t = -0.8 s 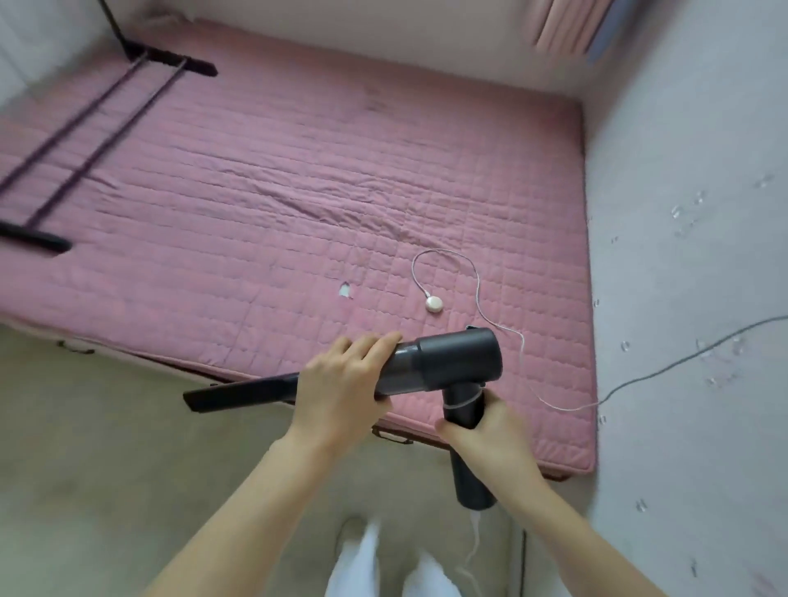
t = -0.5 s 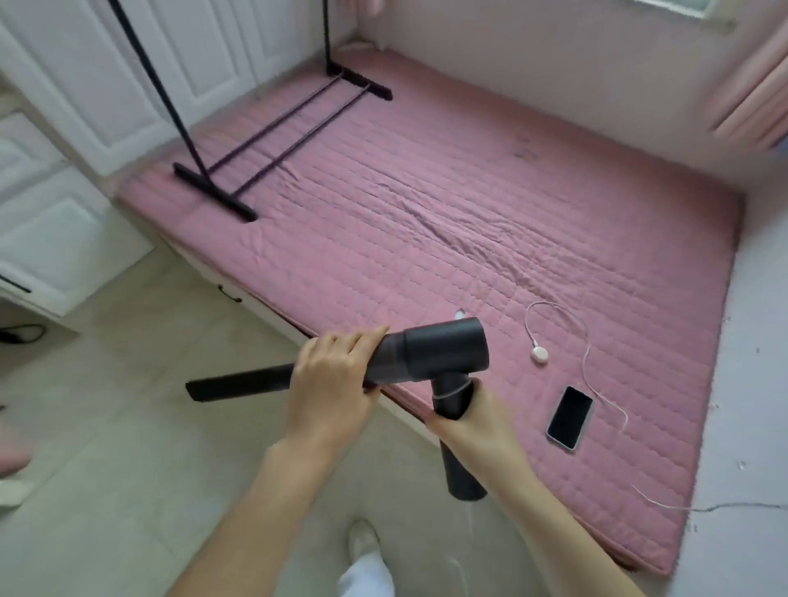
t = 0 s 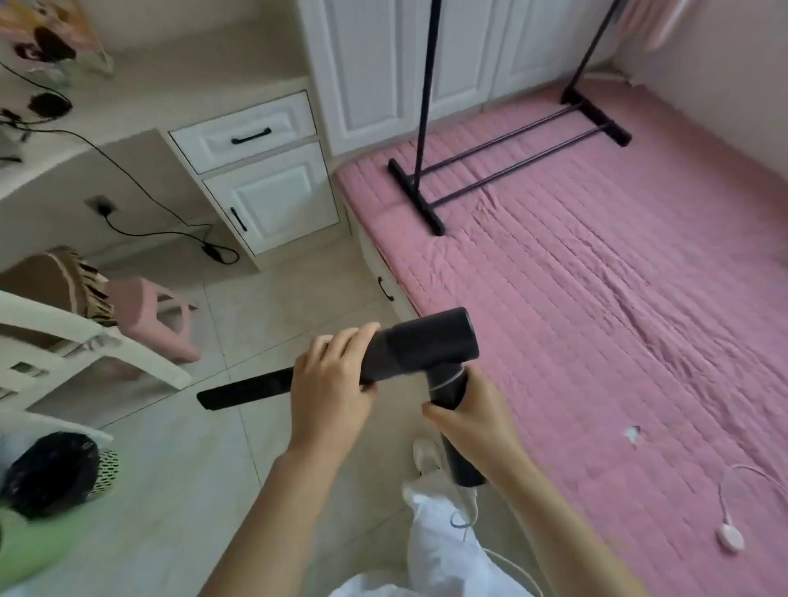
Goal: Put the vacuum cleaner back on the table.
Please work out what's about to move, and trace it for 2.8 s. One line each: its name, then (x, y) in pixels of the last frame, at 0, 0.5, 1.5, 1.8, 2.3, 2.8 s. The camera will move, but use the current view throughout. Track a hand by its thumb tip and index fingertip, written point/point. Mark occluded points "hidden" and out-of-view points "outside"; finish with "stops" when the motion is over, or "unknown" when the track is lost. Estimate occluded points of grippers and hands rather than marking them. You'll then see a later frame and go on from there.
black handheld vacuum cleaner: (389, 352) (281, 169) (208, 29) (218, 47) (224, 60) (225, 63)
left hand: (365, 386)/(372, 329) (272, 199)/(263, 157) (200, 43)/(195, 21) (211, 57)/(206, 36) (213, 70)/(216, 45) (211, 72)/(215, 47)
right hand: (429, 409)/(441, 392) (322, 195)/(329, 183) (227, 42)/(237, 34) (234, 59)/(246, 56) (237, 71)/(250, 72) (234, 72)/(252, 71)

